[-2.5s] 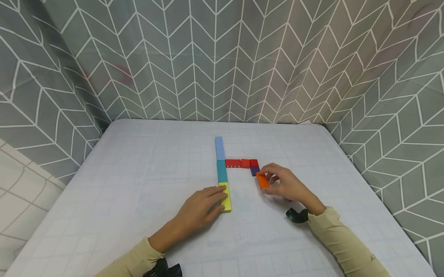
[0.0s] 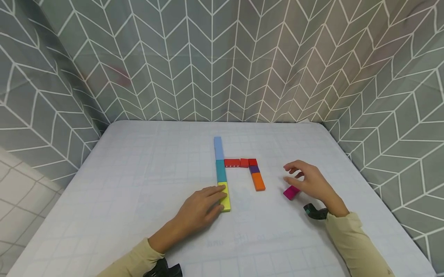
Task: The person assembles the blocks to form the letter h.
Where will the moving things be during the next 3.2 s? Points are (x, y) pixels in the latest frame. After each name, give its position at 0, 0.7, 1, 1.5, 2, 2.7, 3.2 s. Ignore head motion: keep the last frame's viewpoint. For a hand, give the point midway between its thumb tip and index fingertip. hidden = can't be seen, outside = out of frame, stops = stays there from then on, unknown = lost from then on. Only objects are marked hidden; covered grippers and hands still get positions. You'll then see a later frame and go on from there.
magenta block: (292, 191) (292, 190) (291, 190) (285, 190) (277, 193) (266, 197) (264, 198)
right hand: (285, 176) (290, 192) (289, 192) (283, 193) (274, 197) (263, 201) (260, 202)

